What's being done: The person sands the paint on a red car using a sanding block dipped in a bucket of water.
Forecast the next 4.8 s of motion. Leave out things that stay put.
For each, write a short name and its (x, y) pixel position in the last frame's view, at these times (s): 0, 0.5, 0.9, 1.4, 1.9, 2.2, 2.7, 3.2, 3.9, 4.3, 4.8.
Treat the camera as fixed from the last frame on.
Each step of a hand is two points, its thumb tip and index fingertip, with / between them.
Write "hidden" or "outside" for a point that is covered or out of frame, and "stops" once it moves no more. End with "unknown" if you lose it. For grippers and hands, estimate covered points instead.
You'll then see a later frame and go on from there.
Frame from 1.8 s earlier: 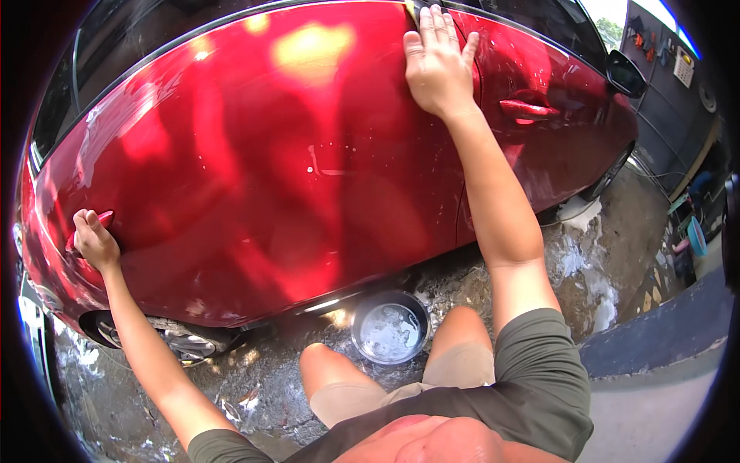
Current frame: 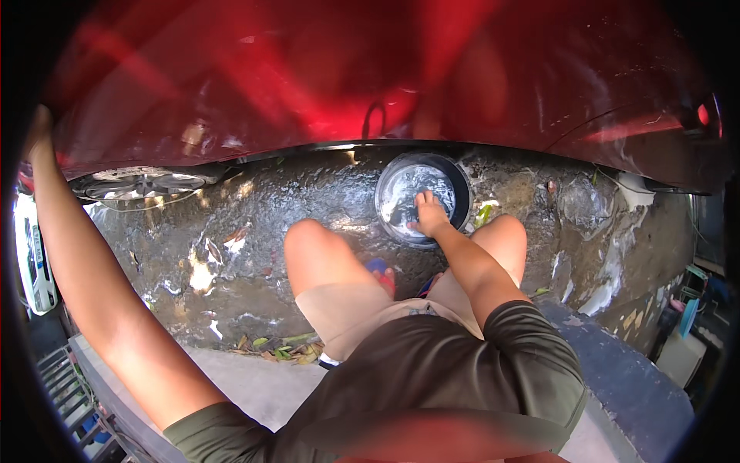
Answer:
dark sanding block wrapped in sandpaper: (419, 206) (427, 212) (505, 164) hidden hidden hidden hidden hidden hidden hidden hidden
right hand: (413, 226)/(418, 207) (429, 221)/(425, 214) (499, 168)/(502, 161) unknown

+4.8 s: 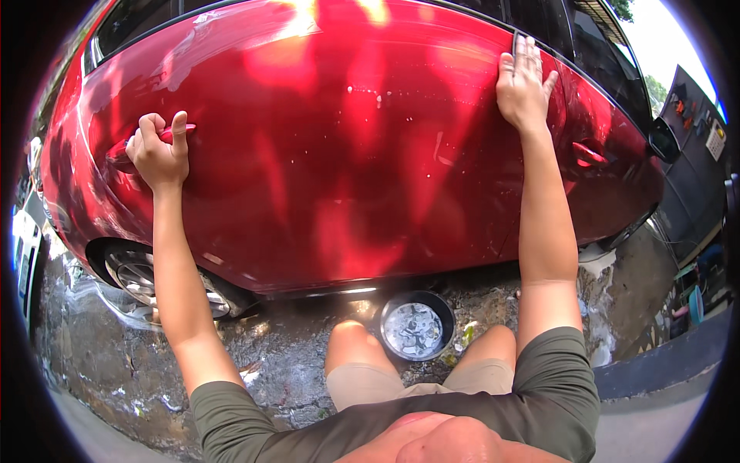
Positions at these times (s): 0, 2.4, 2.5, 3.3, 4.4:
dark sanding block wrapped in sandpaper: (519, 46) (422, 329) (413, 337) (424, 336) (420, 341)
left hand: (184, 114)/(163, 127) (417, 76)/(403, 19) (458, 86)/(447, 28) (427, 323)/(422, 322) (431, 73)/(438, 14)
right hand: (505, 57)/(520, 41) (415, 326)/(413, 315) (414, 334)/(412, 324) (424, 351)/(416, 343) (423, 341)/(422, 338)

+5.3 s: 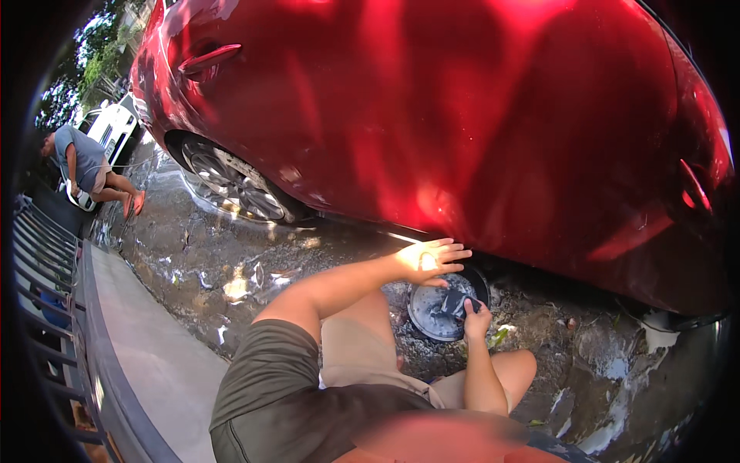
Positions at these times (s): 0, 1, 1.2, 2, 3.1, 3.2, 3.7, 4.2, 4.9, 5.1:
dark sanding block wrapped in sandpaper: (458, 303) (461, 299) (461, 298) (454, 293) (463, 311) (468, 309) (643, 254) (620, 437) outside hidden
left hand: (445, 288)/(464, 265) (454, 286)/(447, 292) (453, 294)/(450, 292) (426, 248)/(423, 237) (418, 67)/(389, 9) (404, 80)/(380, 28) (564, 93)/(577, 27) (537, 13)/(457, 3) (616, 220)/(582, 235) (666, 310)/(643, 319)
right hand: (468, 301)/(468, 300) (472, 303)/(473, 299) (472, 307)/(475, 305) (455, 309)/(449, 288) (466, 309)/(466, 303) (470, 311)/(474, 299) (649, 260)/(638, 242) (637, 430)/(629, 423) unknown

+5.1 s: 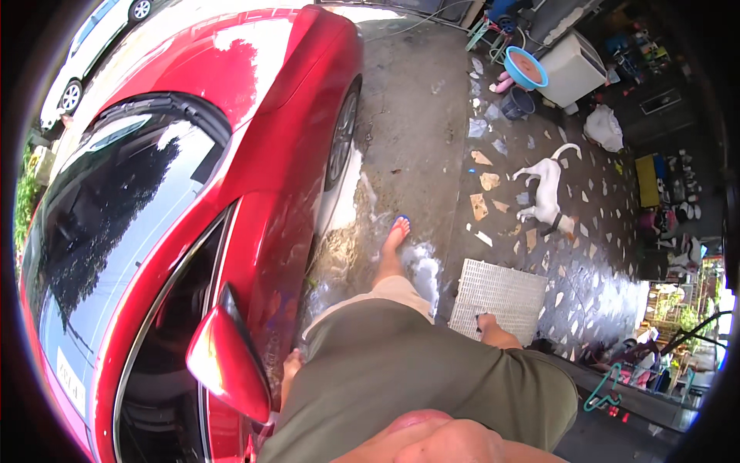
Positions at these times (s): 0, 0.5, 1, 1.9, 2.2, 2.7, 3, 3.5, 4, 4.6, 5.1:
dark sanding block wrapped in sandpaper: (479, 322) (503, 124) (423, 237) (334, 158) (339, 168) (328, 194) (318, 244) (306, 328) (292, 332) (267, 451) (289, 429)
left hand: (290, 342)/(296, 346) (308, 161)/(304, 168) (486, 60)/(482, 60) (455, 114)/(453, 115) (466, 137)/(464, 133) (480, 227)/(479, 224) (444, 285)/(444, 279) (380, 350)/(383, 349) (345, 429)/(350, 425) outside outside
right hand: (475, 318)/(476, 319) (503, 129)/(502, 116) (428, 228)/(420, 233) (333, 148)/(334, 164) (340, 160)/(342, 171) (325, 186)/(325, 198) (321, 189)/(317, 188) (308, 328)/(308, 330) (293, 330)/(291, 328) (266, 452)/(267, 452) (288, 431)/(288, 428)

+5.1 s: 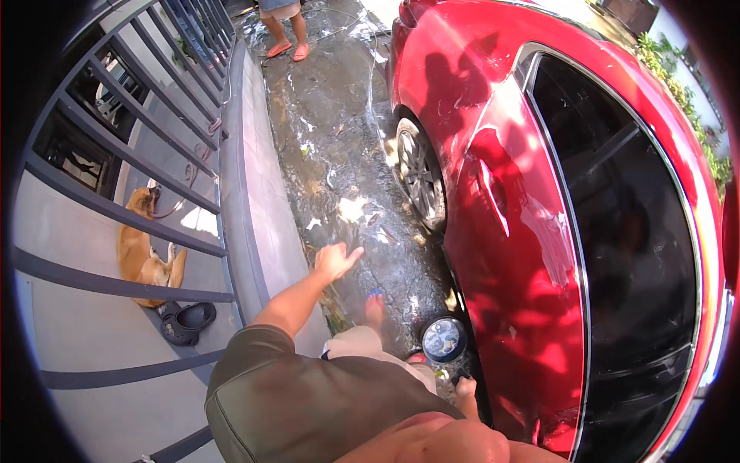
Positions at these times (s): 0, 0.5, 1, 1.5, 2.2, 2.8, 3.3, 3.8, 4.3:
dark sanding block wrapped in sandpaper: (461, 379) (423, 407) (414, 417) (449, 361) (426, 374) (417, 388) (426, 365) (404, 387) hidden
left hand: (362, 252)/(342, 263) (544, 176)/(523, 144) (538, 166)/(508, 154) unknown
right hand: (462, 376)/(461, 373) (427, 407)/(425, 404) (418, 414)/(414, 413) (448, 361)/(447, 359) (425, 376)/(424, 375) (421, 385)/(417, 384) (426, 367)/(426, 364) (401, 383)/(400, 382) (410, 366)/(411, 368)

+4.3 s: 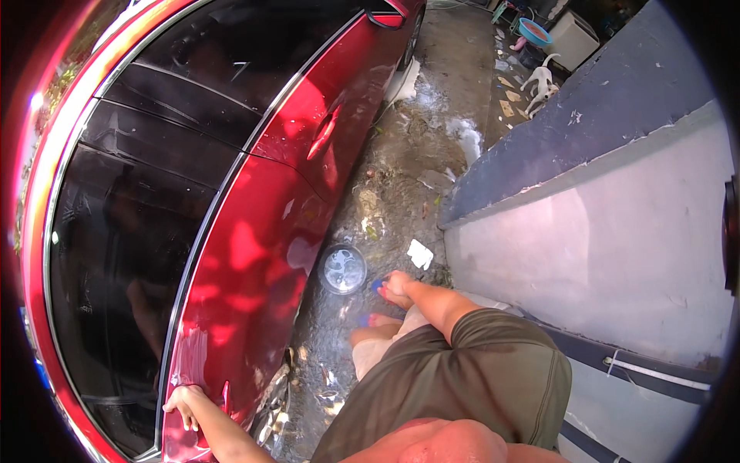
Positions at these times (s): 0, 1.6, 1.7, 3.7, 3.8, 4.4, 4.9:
dark sanding block wrapped in sandpaper: hidden (348, 277) (344, 274) (229, 344) (230, 324) (235, 367) (297, 224)
right hand: (383, 289)/(385, 283) (346, 271)/(344, 269) (343, 271)/(341, 268) (252, 335)/(234, 342) (255, 324)/(236, 330) (256, 365)/(243, 379) (310, 235)/(293, 234)

